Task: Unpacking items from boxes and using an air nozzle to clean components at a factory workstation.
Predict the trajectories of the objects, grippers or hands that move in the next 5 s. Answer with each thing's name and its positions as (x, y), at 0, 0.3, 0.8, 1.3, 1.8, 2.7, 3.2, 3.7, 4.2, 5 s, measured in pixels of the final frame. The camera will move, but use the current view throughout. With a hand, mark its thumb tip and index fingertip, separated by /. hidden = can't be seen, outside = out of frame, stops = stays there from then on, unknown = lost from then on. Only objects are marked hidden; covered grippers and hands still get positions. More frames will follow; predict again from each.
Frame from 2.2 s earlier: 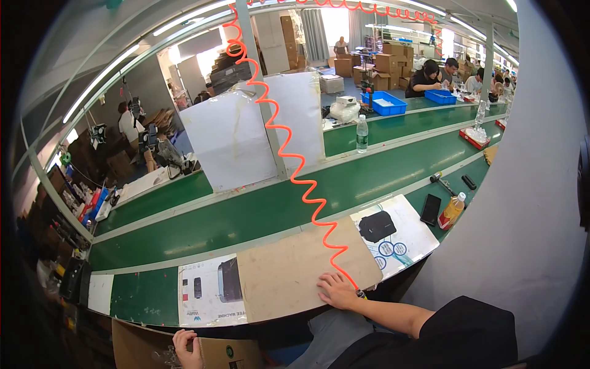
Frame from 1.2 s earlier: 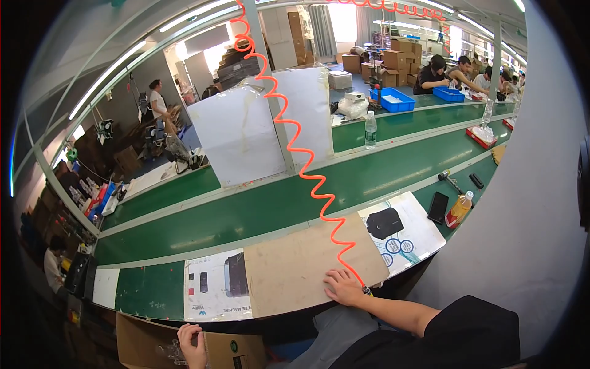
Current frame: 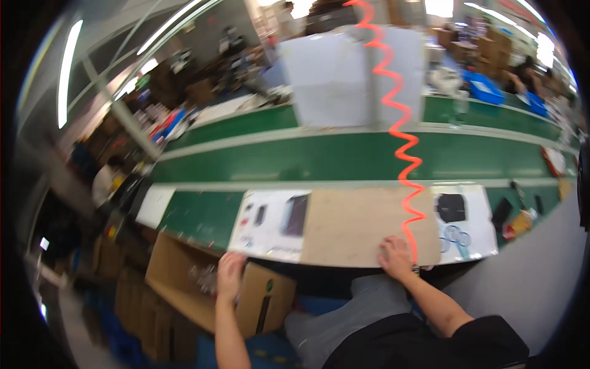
open cardboard box with clear plastic parts: (214, 288) (213, 283) (210, 283) (216, 284) (221, 284) (212, 283) (211, 280) stops
left hand: (240, 261)/(244, 258) (254, 258)/(254, 255) (259, 259)/(259, 254) (245, 259)/(245, 256) (250, 259)/(250, 255) (245, 256)/(245, 253) (244, 253)/(244, 251) (237, 258)/(237, 254) stops

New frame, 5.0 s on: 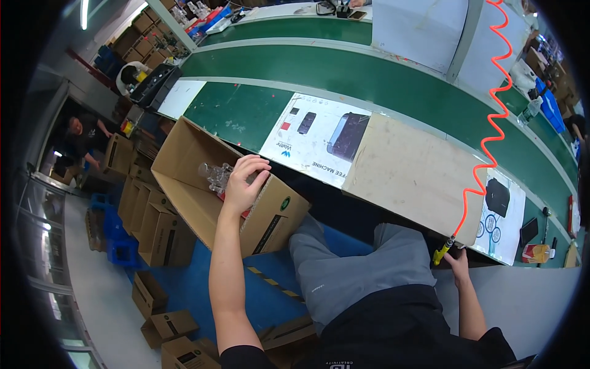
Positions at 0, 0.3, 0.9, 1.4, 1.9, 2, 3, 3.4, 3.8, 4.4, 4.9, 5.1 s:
yellow air blow gun with orange coiled hose: (440, 255) (435, 258) (373, 186) (325, 169) (432, 198) (450, 210) (453, 250) (441, 256) (432, 263) (423, 252) stops
open cardboard box with clear plastic parts: (226, 192) (224, 193) (220, 190) (219, 188) (228, 187) (228, 192) (240, 199) (243, 199) (242, 195) stops
left hand: (265, 173)/(267, 169) (267, 175)/(267, 171) (270, 173)/(271, 167) (271, 173)/(272, 167) (270, 171)/(272, 166) (262, 174)/(265, 169) (258, 171)/(261, 168) (257, 171)/(261, 167) (257, 170)/(261, 167) (252, 169)/(255, 167) stops
right hand: (448, 252)/(459, 244) (429, 243)/(431, 240) (376, 166)/(373, 152) (329, 151)/(328, 140) (444, 176)/(440, 167) (461, 187)/(456, 179) (456, 234)/(451, 227) (449, 237)/(445, 233) (433, 248)/(434, 238) (423, 244)/(425, 236) (421, 242)/(421, 235) (418, 246)/(417, 237)

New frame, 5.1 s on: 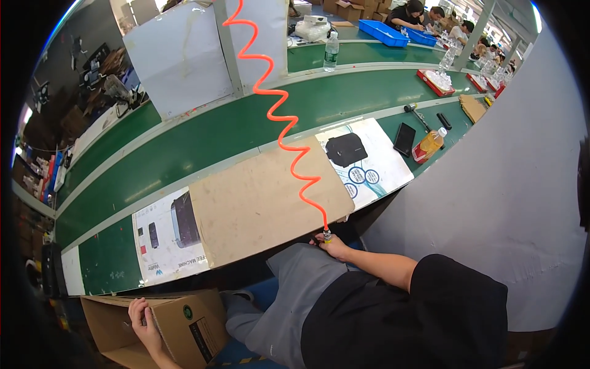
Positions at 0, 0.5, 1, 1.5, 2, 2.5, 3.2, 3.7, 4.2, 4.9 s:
yellow air blow gun with orange coiled hose: (326, 243) (361, 231) (382, 165) (376, 186) (331, 245) (343, 251) (342, 254) (338, 256) (338, 255) (333, 252)
right hand: (319, 245)/(311, 239) (353, 224)/(343, 214) (376, 148)/(373, 139) (371, 170)/(360, 164) (323, 245)/(314, 239) (333, 256)/(325, 248) (329, 259)/(327, 252) (328, 260)/(329, 254) (328, 256)/(329, 254) (324, 253)/(323, 251)

